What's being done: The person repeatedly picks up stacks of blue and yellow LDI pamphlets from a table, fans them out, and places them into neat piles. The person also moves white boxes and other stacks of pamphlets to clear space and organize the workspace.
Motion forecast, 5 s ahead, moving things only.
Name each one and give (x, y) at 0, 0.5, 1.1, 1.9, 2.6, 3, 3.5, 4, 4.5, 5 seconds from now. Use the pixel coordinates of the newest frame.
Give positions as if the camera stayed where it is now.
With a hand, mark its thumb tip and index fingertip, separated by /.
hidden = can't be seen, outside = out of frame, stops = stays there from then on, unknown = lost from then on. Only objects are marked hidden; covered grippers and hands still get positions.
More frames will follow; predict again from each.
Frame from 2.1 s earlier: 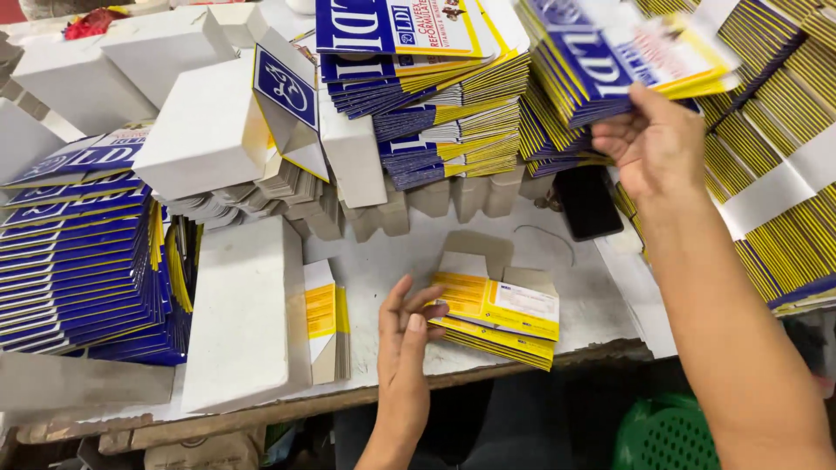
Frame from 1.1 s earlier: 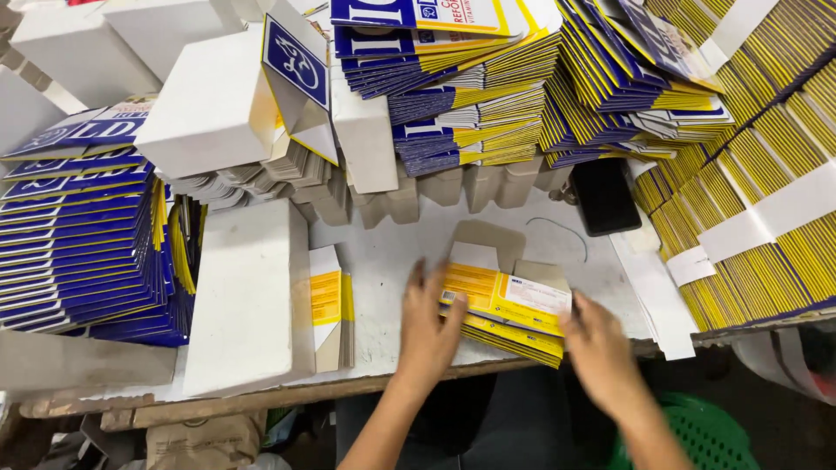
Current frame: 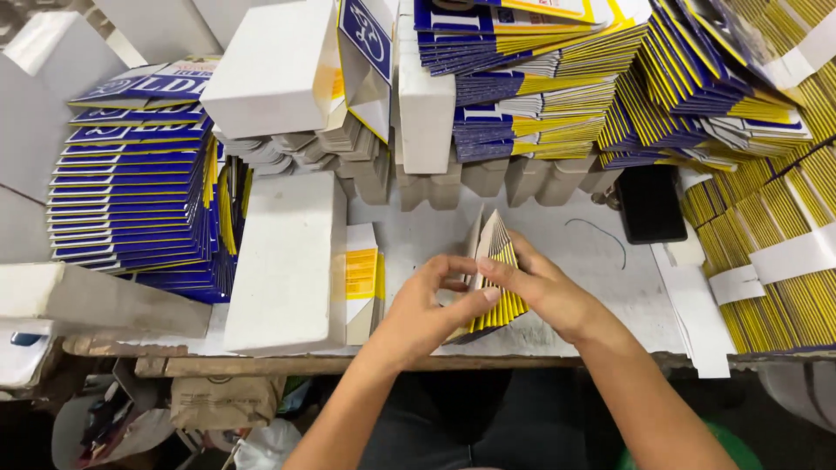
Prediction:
stack of blue and yellow LDI pamphlets: (494, 281) (487, 277) (490, 269) (469, 302) (562, 353) (631, 313) (788, 14) (783, 36) stops
left hand: (486, 288)/(477, 265) (488, 290)/(483, 253) (511, 300)/(491, 254) (458, 326)/(454, 302) (495, 368)/(493, 324) (531, 321)/(566, 250) (476, 335)/(438, 277) (443, 349)/(422, 296) (396, 344)/(375, 298) (171, 168)/(114, 121)
right hand: (488, 263)/(483, 232) (492, 258)/(478, 235) (502, 255)/(481, 234) (534, 297)/(510, 264) (584, 407)/(598, 283) (655, 372)/(679, 333) outside outside/(830, 76) (795, 163)/(767, 181) (593, 248)/(582, 255)

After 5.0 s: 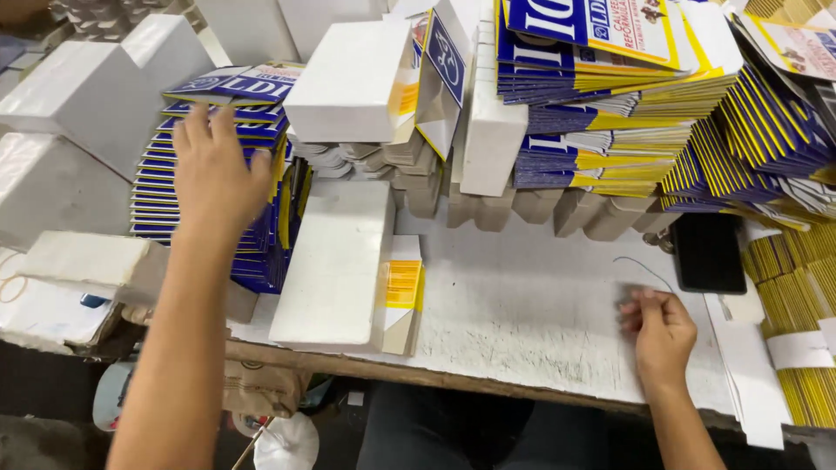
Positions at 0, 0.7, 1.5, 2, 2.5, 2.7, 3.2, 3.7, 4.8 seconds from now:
stack of blue and yellow LDI pamphlets: (229, 115) (247, 100) (244, 105) (219, 10) (229, 90) (473, 219) (544, 292) (677, 405) (555, 346)
left hand: (263, 154)/(225, 106) (298, 180)/(274, 97) (287, 159)/(255, 106) (226, 111)/(206, 89) (210, 128)/(184, 84) (372, 302)/(356, 225) (458, 348)/(467, 299) outside/(645, 416) (538, 347)/(491, 294)
right hand: (647, 290)/(634, 295) (657, 301)/(640, 306) (655, 299)/(638, 304) (656, 297)/(639, 302) (659, 301)/(642, 303) (593, 343)/(568, 343) (539, 332)/(472, 315) (562, 372)/(531, 350) (600, 355)/(599, 331)

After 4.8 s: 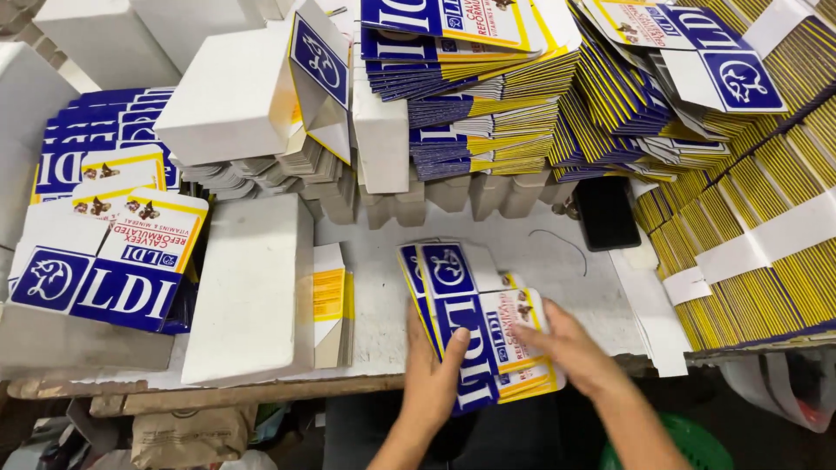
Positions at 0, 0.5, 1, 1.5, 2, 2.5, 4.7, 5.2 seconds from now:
stack of blue and yellow LDI pamphlets: (481, 326) (467, 295) (464, 302) (514, 310) (517, 313) (527, 312) (550, 319) (554, 318)
left hand: (462, 332)/(409, 291) (460, 327)/(425, 271) (468, 343)/(398, 273) (540, 377)/(472, 311) (492, 298)/(481, 259) (492, 300)/(499, 252) unknown
right hand: (523, 324)/(522, 300) (523, 319)/(527, 288) (536, 285)/(524, 290) (524, 275)/(507, 245) (518, 282)/(502, 250) (518, 281)/(502, 249) (615, 313)/(585, 275) (619, 316)/(590, 282)

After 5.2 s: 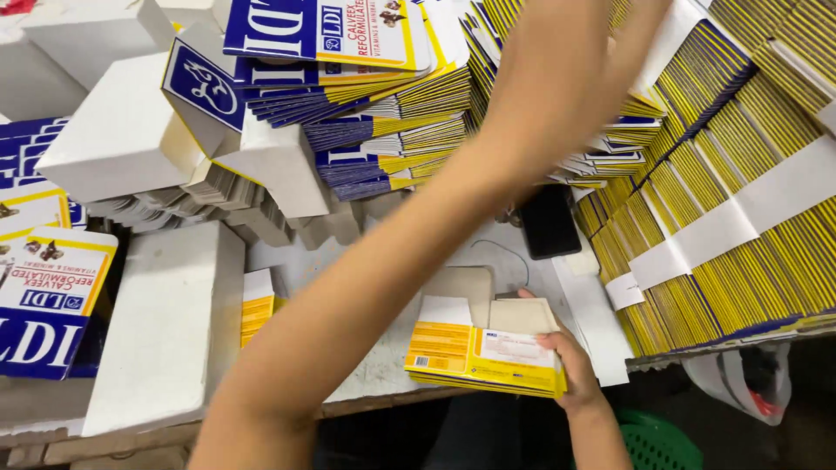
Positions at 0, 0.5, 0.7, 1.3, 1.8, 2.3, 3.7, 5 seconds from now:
stack of blue and yellow LDI pamphlets: (486, 342) (396, 341) (386, 338) (380, 341) (392, 337) (406, 337) (386, 339) (402, 369)
thin bunch of blue and yellow LDI pamphlets: (39, 307) (39, 307) (39, 307) (39, 307) (39, 307) (39, 307) outside (420, 346)
right hand: (545, 337)/(522, 302) (422, 306)/(411, 277) (412, 308)/(402, 286) (422, 312)/(407, 292) (441, 301)/(419, 298) (442, 316)/(424, 298) (432, 317)/(417, 281) (514, 342)/(493, 307)

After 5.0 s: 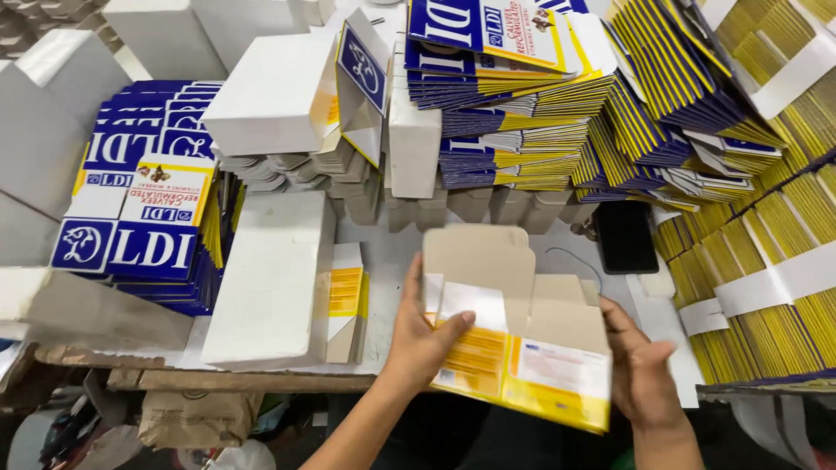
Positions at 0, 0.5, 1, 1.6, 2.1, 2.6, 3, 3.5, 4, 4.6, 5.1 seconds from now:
stack of blue and yellow LDI pamphlets: (520, 337) (497, 335) (523, 387) (734, 24) (715, 54) (747, 47) stops
left hand: (474, 319)/(430, 256) (466, 325)/(453, 303) (488, 402)/(512, 364) (438, 346)/(438, 295) (416, 362)/(415, 310) (181, 226)/(130, 193) (211, 237)/(127, 180) (330, 272)/(222, 227) (485, 314)/(482, 291) stops
right hand: (608, 336)/(581, 303) (560, 364)/(558, 336) (589, 443)/(558, 406) outside/(812, 35) (745, 60)/(788, 29) (610, 217)/(613, 199) (497, 291)/(492, 282) (516, 288)/(506, 282) stops

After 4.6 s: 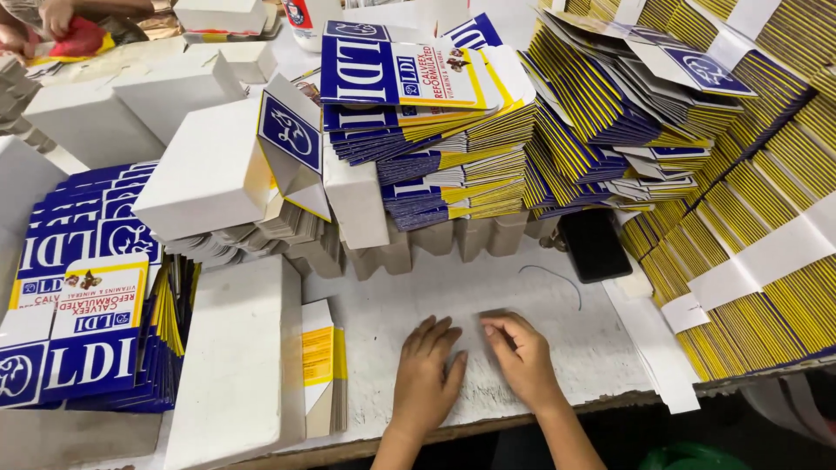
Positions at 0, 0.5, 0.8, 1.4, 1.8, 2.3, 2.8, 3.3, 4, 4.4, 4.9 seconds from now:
stack of blue and yellow LDI pamphlets: (660, 65) (660, 65) (660, 65) (660, 65) (650, 72) (646, 60) (640, 46) (587, 166) (506, 348) (491, 367) (492, 367)
left hand: (462, 358)/(457, 332) (461, 359)/(455, 335) (459, 359)/(454, 335) (459, 361)/(455, 338) (457, 364)/(454, 340) (457, 361)/(453, 340) (455, 357)/(450, 339) (522, 438)/(461, 399) (482, 360)/(466, 327) (475, 382)/(454, 335) (447, 378)/(441, 324)
right hand: (487, 329)/(480, 322) (485, 331)/(478, 324) (487, 331)/(480, 322) (682, 194)/(674, 182) (663, 143)/(660, 66) (684, 138)/(678, 61) (695, 95)/(710, 96) unknown

